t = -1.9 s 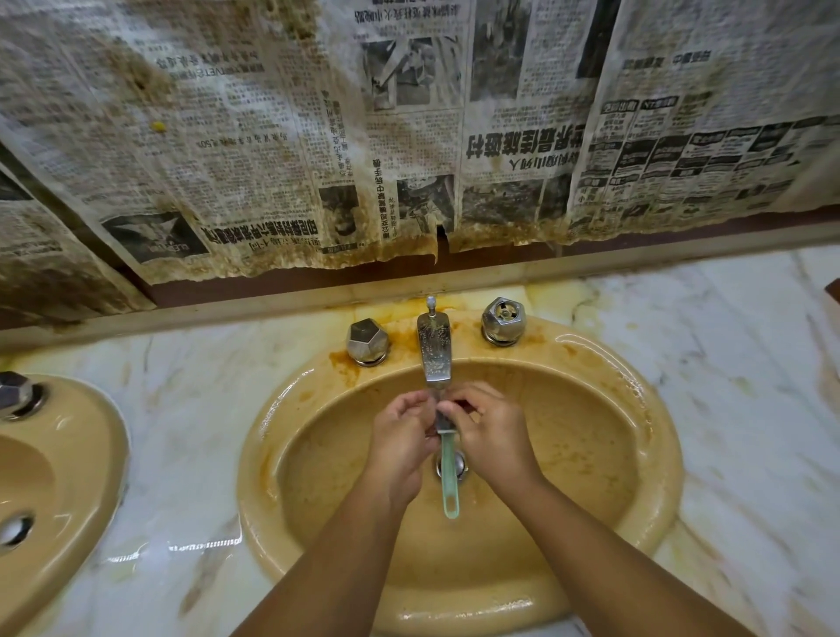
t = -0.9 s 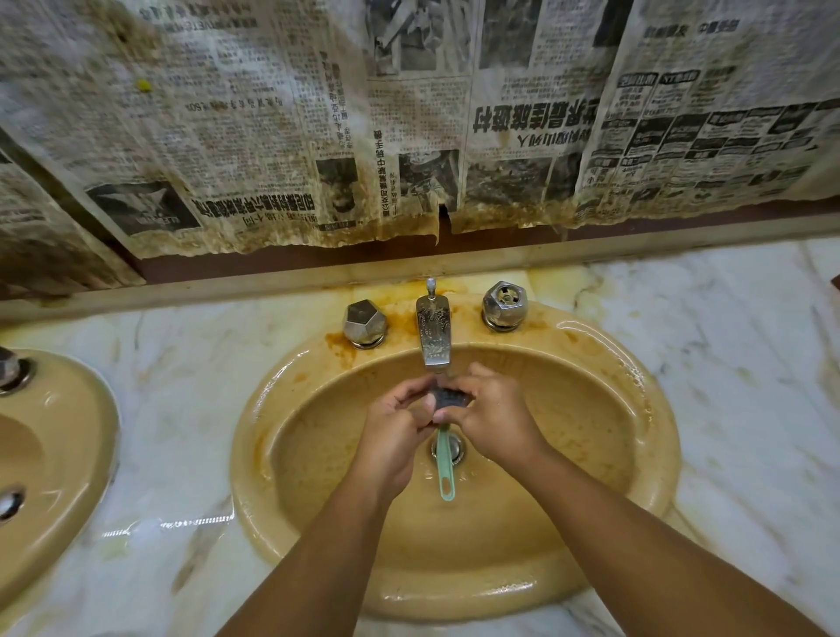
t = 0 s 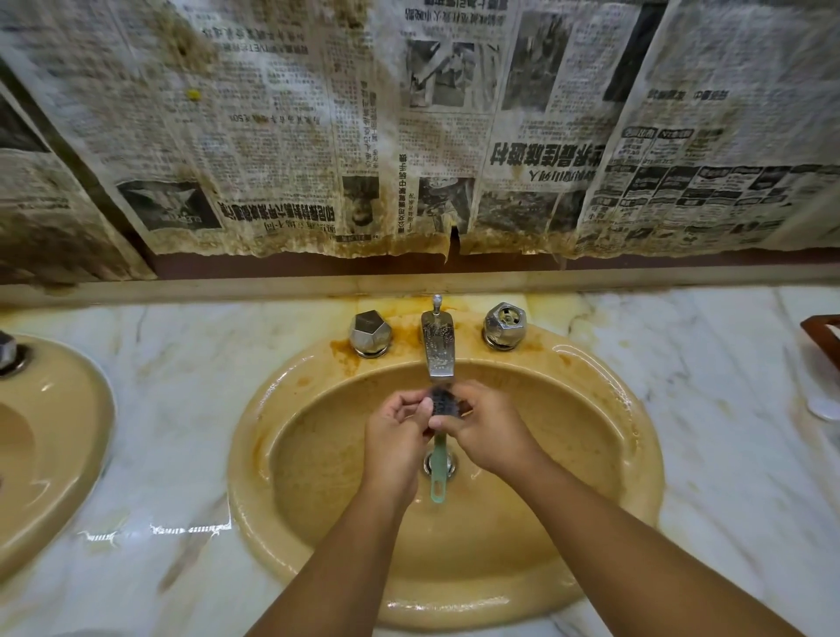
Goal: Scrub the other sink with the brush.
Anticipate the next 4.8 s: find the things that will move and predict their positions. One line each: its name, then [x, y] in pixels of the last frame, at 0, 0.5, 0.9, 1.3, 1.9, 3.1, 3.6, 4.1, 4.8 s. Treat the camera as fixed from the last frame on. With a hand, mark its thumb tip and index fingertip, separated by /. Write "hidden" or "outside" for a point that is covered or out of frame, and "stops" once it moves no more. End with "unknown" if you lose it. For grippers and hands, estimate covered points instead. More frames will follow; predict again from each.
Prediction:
green-handled scrub brush: [441, 441] [438, 449] [438, 439] [451, 454] [450, 448] [445, 439] [449, 443] [433, 475] outside
left hand: [429, 403]/[435, 398] [434, 426]/[437, 403] [435, 401]/[434, 388] [431, 395]/[438, 394] [439, 406]/[439, 389] [441, 413]/[440, 397] [446, 419]/[439, 401] [417, 441]/[408, 426] outside/[350, 583]
right hand: [431, 421]/[428, 388] [445, 410]/[442, 401] [438, 438]/[444, 374] [429, 452]/[436, 387] [441, 430]/[444, 381] [478, 322]/[505, 313] [488, 334]/[522, 322] [434, 456]/[433, 420] [388, 601]/[382, 538]

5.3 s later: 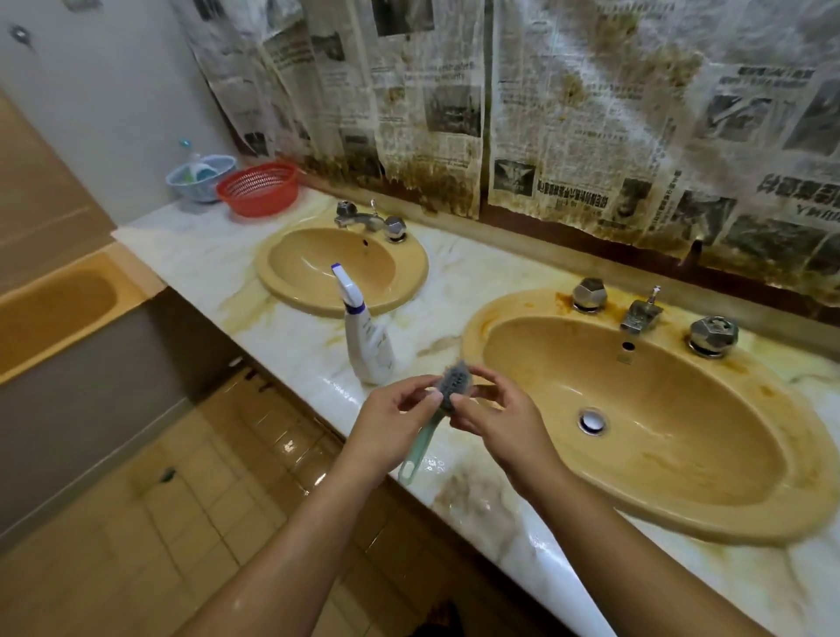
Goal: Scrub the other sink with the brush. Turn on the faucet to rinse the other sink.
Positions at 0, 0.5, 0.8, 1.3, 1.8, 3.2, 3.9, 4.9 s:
green-handled scrub brush: [436, 418] [405, 410] [399, 412] [389, 400] [384, 386] hidden hidden hidden
left hand: [437, 394]/[444, 379] [405, 390]/[404, 375] [373, 377]/[358, 383] [380, 363]/[368, 343] [375, 383]/[378, 387] [584, 309]/[567, 281] [581, 318]/[569, 297] [581, 319]/[568, 296]
right hand: [454, 398]/[463, 367] [419, 392]/[430, 379] [414, 385]/[425, 379] [412, 384]/[420, 377] [428, 399]/[429, 380] [683, 327]/[736, 329] [702, 335]/[705, 317] [690, 309]/[725, 320]

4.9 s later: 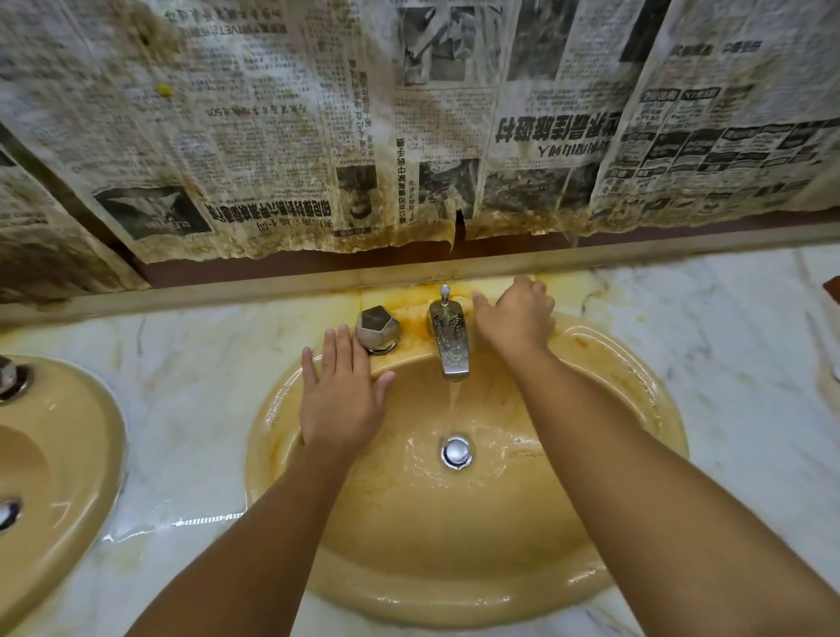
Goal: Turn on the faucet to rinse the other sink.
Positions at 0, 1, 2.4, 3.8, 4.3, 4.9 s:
left hand: [386, 368]/[351, 337] [344, 406]/[335, 362] [298, 451]/[310, 400] [312, 442]/[309, 395] stops
right hand: [483, 292]/[515, 285] [481, 395]/[466, 388] [433, 446]/[425, 455] [422, 414]/[391, 422] [430, 401]/[401, 409] [350, 491]/[331, 496]

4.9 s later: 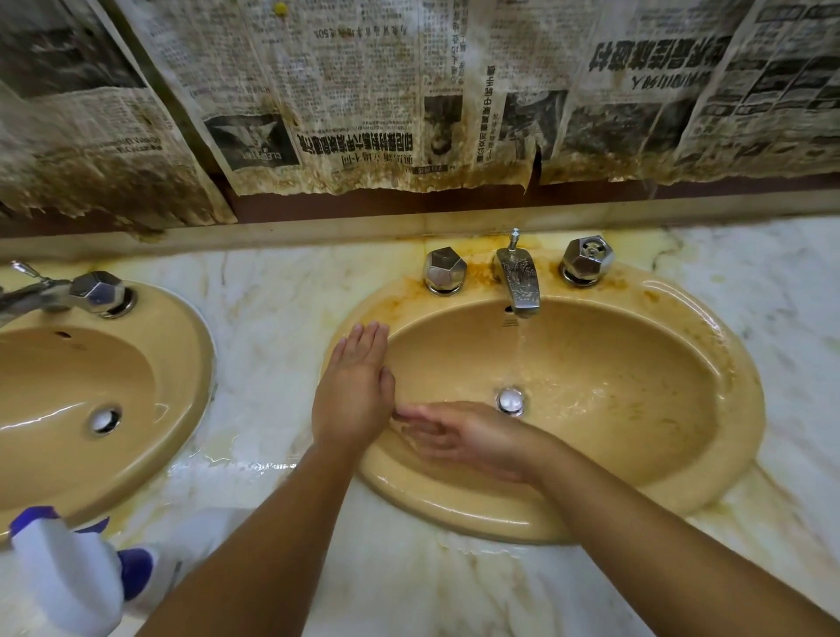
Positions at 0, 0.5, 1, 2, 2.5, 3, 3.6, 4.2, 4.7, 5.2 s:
left hand: [379, 368]/[378, 323] [380, 367]/[377, 322] [380, 368]/[377, 323] [381, 368]/[378, 325] [383, 371]/[378, 325] [401, 404]/[390, 357] [560, 468]/[546, 485] [531, 338]/[547, 350] [515, 323]/[550, 333] [535, 352]/[562, 371]
right hand: [420, 409]/[399, 417] [522, 332]/[497, 332] [521, 334]/[493, 335] [507, 342]/[488, 351] [528, 342]/[491, 331] [555, 465]/[579, 483] [627, 458]/[656, 493] [654, 446]/[670, 461] [659, 436]/[664, 450] [664, 454]/[648, 455]

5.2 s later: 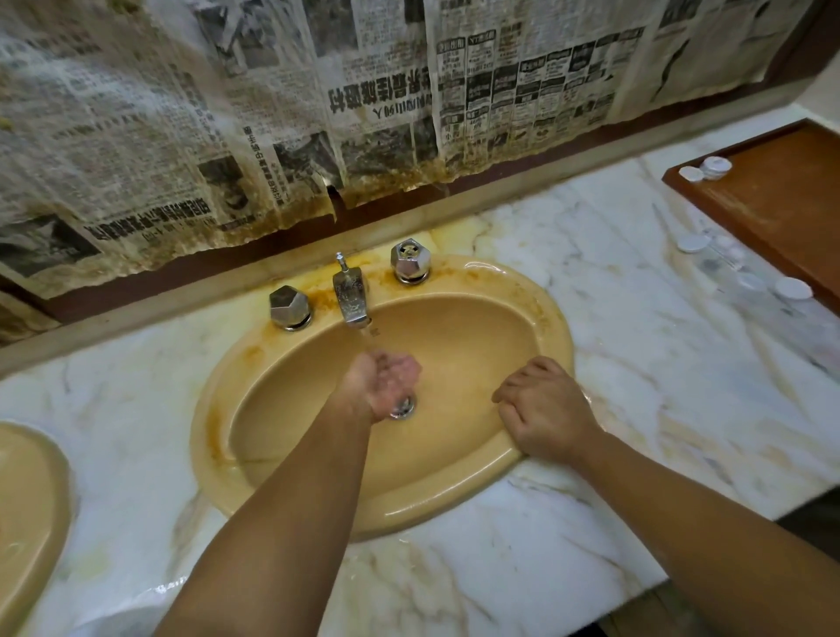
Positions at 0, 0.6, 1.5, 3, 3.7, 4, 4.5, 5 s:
left hand: [392, 353]/[419, 361] [417, 364]/[442, 377] [392, 348]/[419, 352] [236, 459]/[258, 404] [243, 439]/[234, 380] [252, 439]/[235, 386] [258, 443]/[237, 392] [273, 436]/[245, 389]
right hand: [507, 401]/[503, 407] [504, 397]/[496, 393] [502, 400]/[490, 386] [348, 370]/[325, 388] [388, 340]/[370, 341] [384, 336]/[360, 341] [397, 465]/[413, 457] [344, 399]/[321, 421]

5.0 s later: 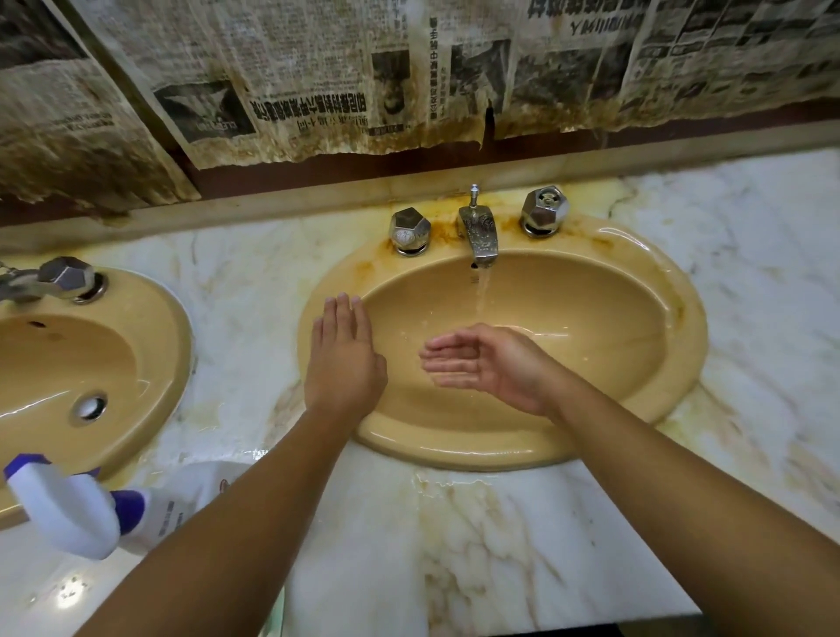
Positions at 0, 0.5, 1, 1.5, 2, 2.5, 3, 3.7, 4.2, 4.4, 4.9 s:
left hand: [371, 352]/[354, 301] [531, 299]/[553, 310] [492, 298]/[516, 312] [518, 301]/[543, 309] [485, 310]/[505, 310] [485, 294]/[502, 288] [484, 283]/[507, 272] [494, 280]/[510, 275] [566, 253]/[587, 250] [550, 284]/[569, 283] [528, 287]/[546, 282]
right hand: [457, 334]/[427, 349] [585, 393]/[608, 420] [603, 379]/[594, 375] [606, 374]/[591, 337] [616, 352]/[632, 295] [587, 279]/[577, 236] [577, 276]/[560, 236] [608, 266]/[600, 221] [624, 272]/[608, 235] [639, 299]/[628, 259] [671, 332]/[657, 287]

